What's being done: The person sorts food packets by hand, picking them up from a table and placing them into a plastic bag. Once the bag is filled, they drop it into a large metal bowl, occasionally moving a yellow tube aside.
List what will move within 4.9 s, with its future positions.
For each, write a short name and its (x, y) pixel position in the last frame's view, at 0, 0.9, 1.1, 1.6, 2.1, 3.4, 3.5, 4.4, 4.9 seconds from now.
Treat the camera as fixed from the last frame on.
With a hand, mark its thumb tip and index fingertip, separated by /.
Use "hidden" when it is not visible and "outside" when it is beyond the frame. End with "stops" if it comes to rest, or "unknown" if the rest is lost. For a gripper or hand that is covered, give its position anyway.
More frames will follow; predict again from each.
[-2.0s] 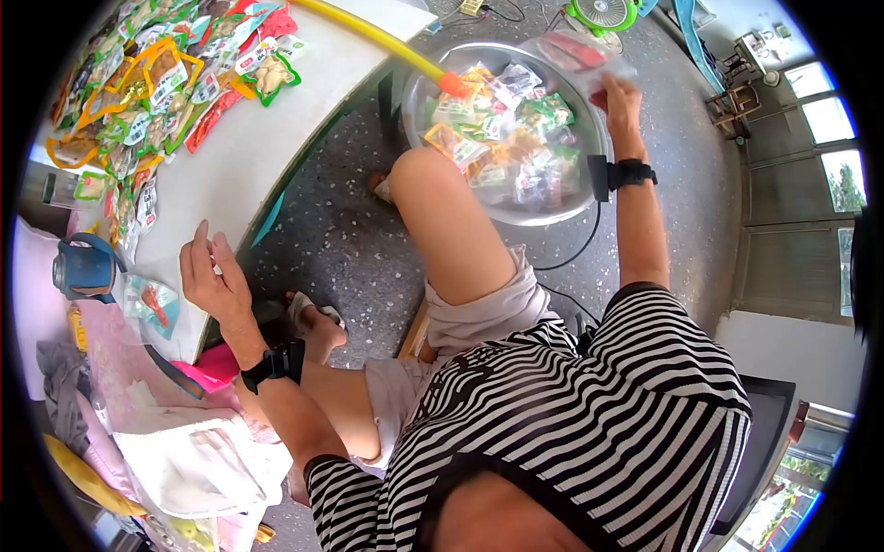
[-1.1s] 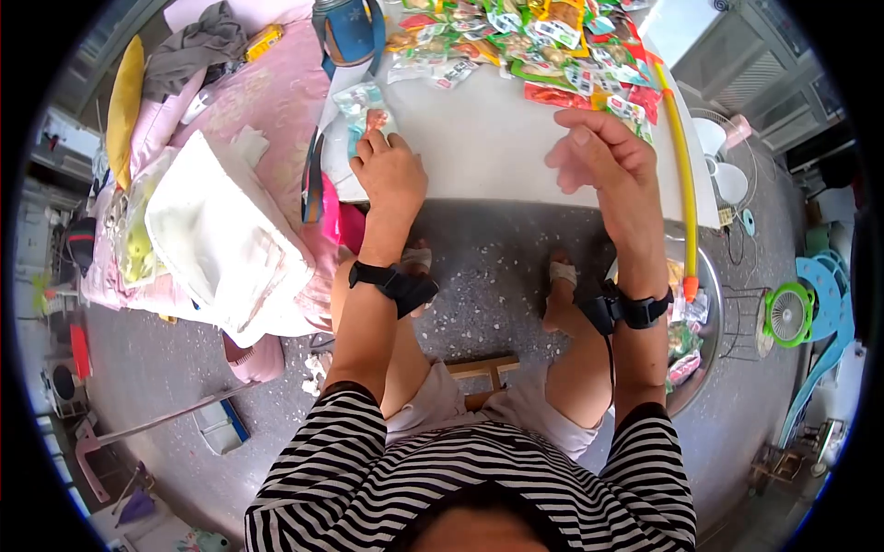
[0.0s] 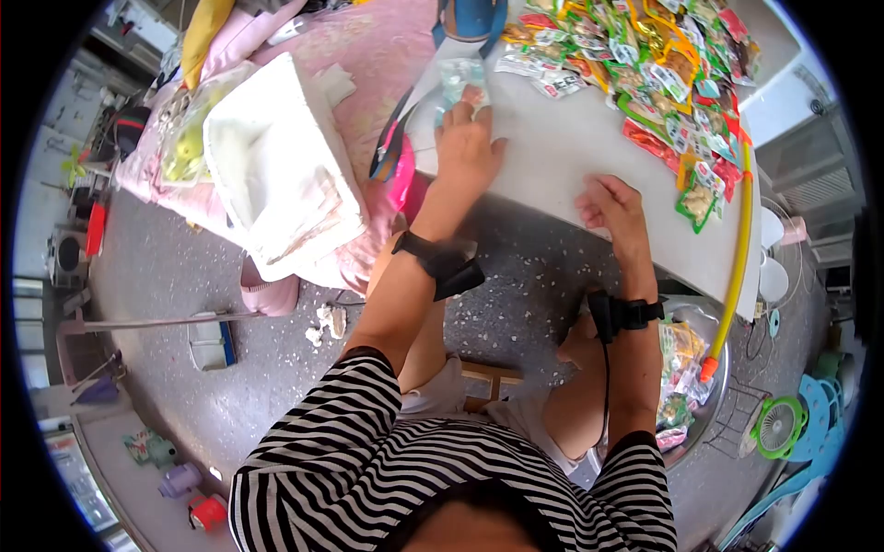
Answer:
clear plastic bag: hidden (286, 204) (363, 88) (592, 183) (590, 173) (572, 162) (569, 160) (576, 171) (582, 165)
red snack packet: (648, 144) (648, 144) (648, 144) (648, 144) (648, 144) (641, 143) (642, 149) (624, 236) (615, 200)
left hand: (498, 140)/(487, 115) (261, 181)/(256, 182) (392, 123)/(391, 120) (581, 185)/(577, 184) (575, 170)/(570, 171) (557, 185)/(555, 181) (556, 181)/(553, 176) (565, 183)/(561, 184) (584, 198)/(596, 189)
right hand: (593, 181)/(584, 183) (596, 186)/(586, 184) (598, 184)/(587, 185) (609, 184)/(599, 197) (597, 180)/(588, 193) (630, 158)/(654, 141) (626, 169)/(644, 152) (660, 219)/(656, 224) (648, 205)/(644, 212)

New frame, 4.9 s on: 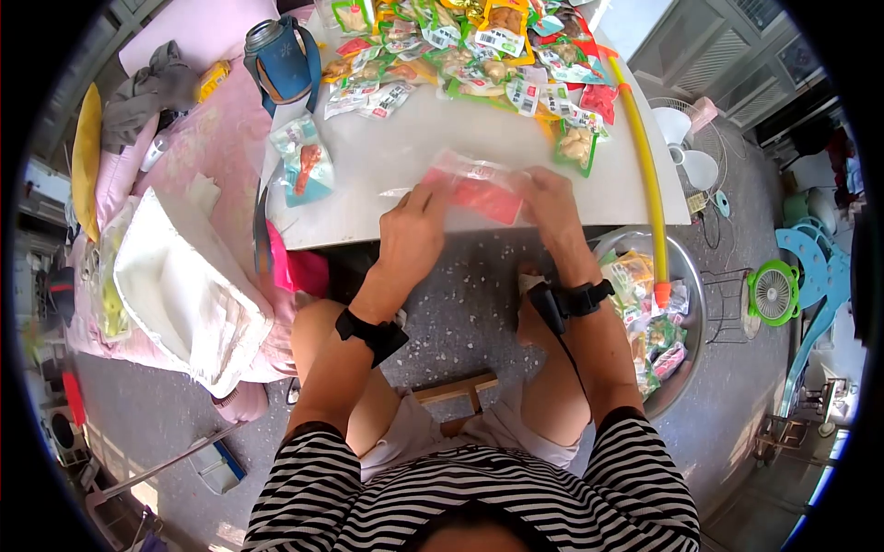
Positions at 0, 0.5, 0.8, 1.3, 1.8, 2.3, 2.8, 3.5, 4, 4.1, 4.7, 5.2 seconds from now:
clear plastic bag: (421, 177) (430, 163) (434, 164) (432, 162) (434, 161) (441, 156) (458, 164) (457, 167) (460, 161) (458, 159) (463, 167) (456, 172)
red snack packet: (477, 189) (425, 158) (432, 158) (428, 152) (427, 152) (441, 142) (455, 153) stops
red snack packet: (598, 102) (598, 102) (598, 102) (598, 102) (598, 102) (598, 102) (598, 102) (598, 102) (598, 102) (598, 99) (623, 183) (608, 206)
green-edged snack packet: (576, 144) (576, 144) (576, 144) (576, 144) (576, 144) (576, 144) (576, 144) (570, 143) (540, 148) stops
left hand: (438, 206)/(446, 192) (446, 211)/(458, 189) (441, 219)/(445, 198) (447, 222)/(457, 195) (448, 235)/(443, 194) (440, 236)/(434, 217) (443, 224)/(432, 217) (450, 226)/(436, 220) (444, 222)/(436, 218) (445, 219)/(436, 215) (443, 224)/(433, 220) (448, 227)/(446, 213)
right hand: (511, 178)/(511, 186) (476, 188)/(469, 175) (485, 195)/(478, 178) (455, 237)/(457, 221) (457, 242)/(454, 207) (451, 240)/(448, 206) (457, 249)/(459, 209) (572, 142)/(591, 131) (590, 121)/(595, 121) (588, 123)/(594, 122) (630, 194)/(645, 195) (636, 207)/(628, 203)

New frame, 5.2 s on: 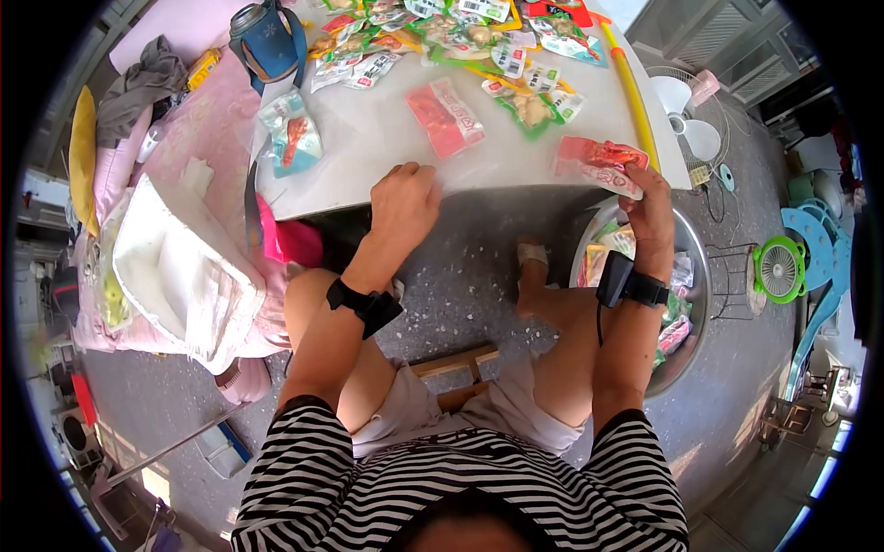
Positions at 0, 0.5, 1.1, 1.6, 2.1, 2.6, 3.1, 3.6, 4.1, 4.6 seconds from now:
clear plastic bag: (439, 132) (438, 130) (423, 136) (420, 132) (404, 135) (409, 141) (406, 138) (409, 135) (421, 131) (411, 128)
red snack packet: (445, 117) (445, 117) (445, 117) (434, 123) (429, 120) (429, 122) (429, 125) (429, 127) (445, 125) (445, 119)
red snack packet: (601, 164) (512, 173) (459, 150) (404, 131) (391, 136) (398, 143) (396, 138) (398, 135) (406, 129) (396, 132)
purple and white snack packet: (372, 69) (372, 69) (372, 69) (372, 69) (372, 69) (372, 69) (417, 86) (463, 114) (488, 98) (529, 108)
left hand: (433, 188)/(431, 174) (449, 183)/(452, 172) (445, 189)/(447, 172) (441, 191)/(446, 169) (439, 195)/(438, 179) (438, 203)/(438, 185) (435, 199)/(434, 185) (439, 197)/(436, 176) (439, 191)/(436, 168) (436, 194)/(432, 179)
right hand: (629, 164)/(622, 161) (548, 161)/(538, 158) (490, 168)/(484, 176) (465, 177)/(456, 185) (489, 152)/(484, 168) (375, 109)/(367, 86) (444, 85)/(448, 81) (500, 128)/(496, 118) (542, 109)/(532, 104) (567, 114)/(559, 106)

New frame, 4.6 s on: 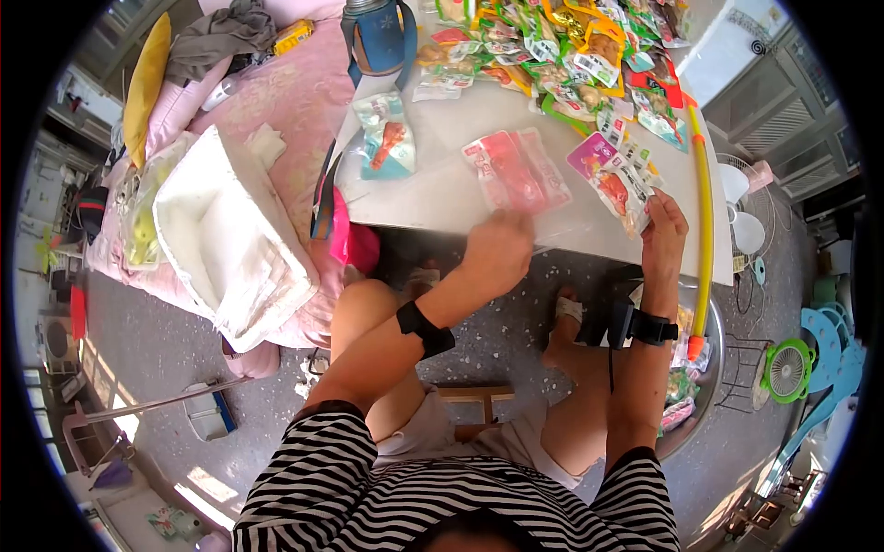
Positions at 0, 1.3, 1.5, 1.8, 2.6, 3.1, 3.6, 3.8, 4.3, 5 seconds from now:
red snack packet: (501, 174) (504, 173) (501, 174) (503, 172) (500, 176) (499, 176) (504, 181) (508, 180) stops
red snack packet: (452, 37) (452, 37) (452, 37) (452, 37) (452, 37) (492, 65) (552, 115) (588, 182) (598, 200) (580, 260)
purple and white snack packet: (616, 179) (682, 197) stops
orange-edged snack packet: hidden (502, 76) (502, 76) (486, 74) (447, 72) (458, 80) stops
left hand: (522, 244)/(523, 229) (524, 245)/(523, 223) (522, 248)/(522, 221) (520, 252)/(522, 224) (521, 253)/(518, 232) (519, 253)/(519, 226) (523, 244)/(523, 230) (523, 245)/(523, 228) (532, 242)/(531, 237) (534, 229)/(542, 216)
right hand: (652, 198)/(646, 188) (688, 208)/(691, 201) (643, 170)/(641, 160) (483, 72)/(494, 49) (434, 92)/(463, 92) (431, 59)/(447, 54) (582, 121)/(578, 110) (605, 198)/(613, 177) (600, 228)/(628, 202) (614, 278)/(608, 257)

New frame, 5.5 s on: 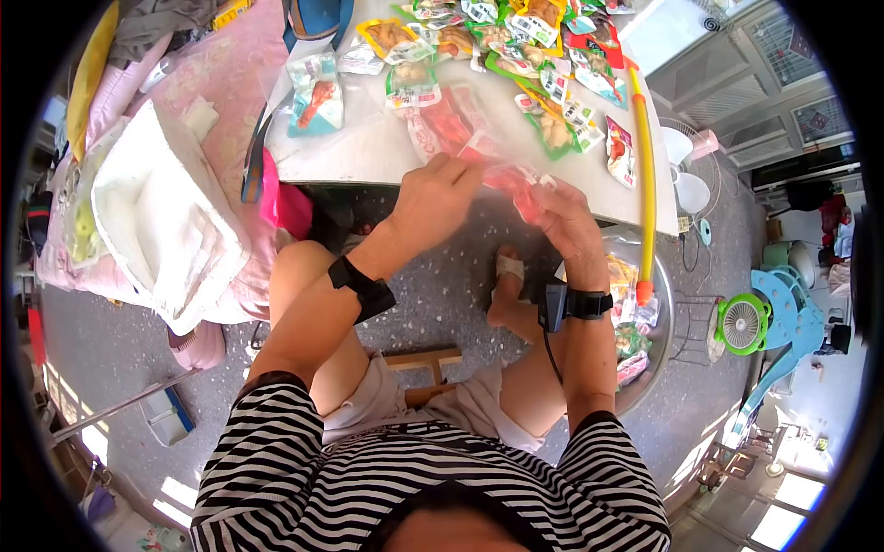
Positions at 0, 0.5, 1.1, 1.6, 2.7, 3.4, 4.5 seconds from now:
clear plastic bag: (450, 130) (449, 132) (443, 133) (449, 130) (481, 142) (685, 247) hidden
red snack packet: hidden hidden hidden (454, 128) (483, 140) (680, 249) hidden
red snack packet: (437, 128) (427, 130) (421, 130) (432, 126) (473, 139) (676, 249) hidden
red snack packet: (508, 177) (459, 123) (451, 126) (458, 127) (485, 141) (682, 247) hidden
left hand: (463, 190)/(478, 171) (468, 192)/(489, 161) (463, 189)/(479, 166) (462, 196)/(485, 168) (474, 193)/(494, 180) (469, 165)/(475, 136) (457, 167)/(458, 142)
right hand: (535, 188)/(528, 183) (491, 162)/(487, 158) (488, 152)/(477, 142) (514, 133)/(515, 138) (510, 151)/(500, 176) (746, 221)/(731, 224) (732, 166)/(697, 128)

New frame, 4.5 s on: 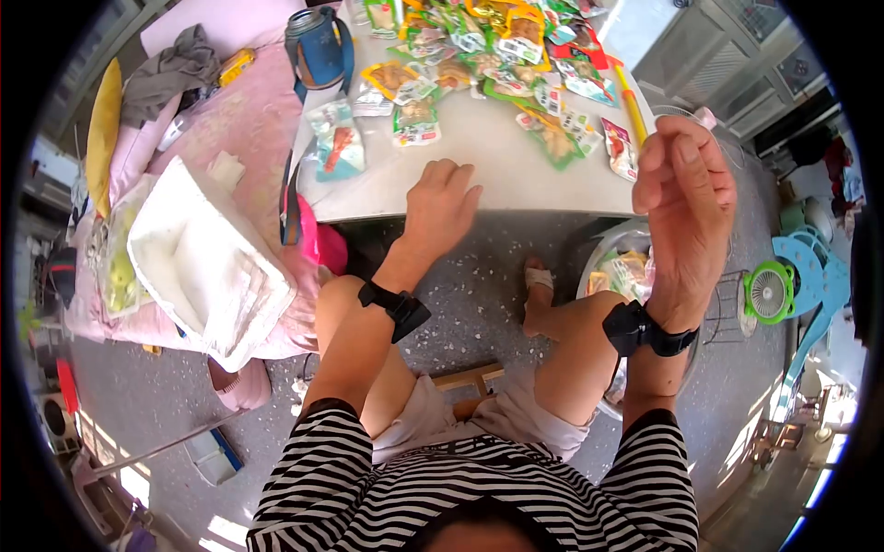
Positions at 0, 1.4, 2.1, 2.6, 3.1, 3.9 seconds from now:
green snack packet with white label: (414, 120) (414, 120) (414, 120) (414, 120) (414, 120) (527, 153)
clear plastic bag: hidden (228, 308) (461, 159) (433, 143) (370, 112) (458, 154)
left hand: (476, 189)/(473, 167) (207, 314)/(202, 310) (465, 171)/(443, 173) (430, 156)/(424, 164) (376, 147)/(376, 137) (451, 178)/(450, 163)
right hand: (692, 142)/(658, 118) (477, 164)/(472, 163) (483, 157)/(477, 164) (480, 168)/(479, 175) (455, 131)/(445, 134) (546, 151)/(544, 138)

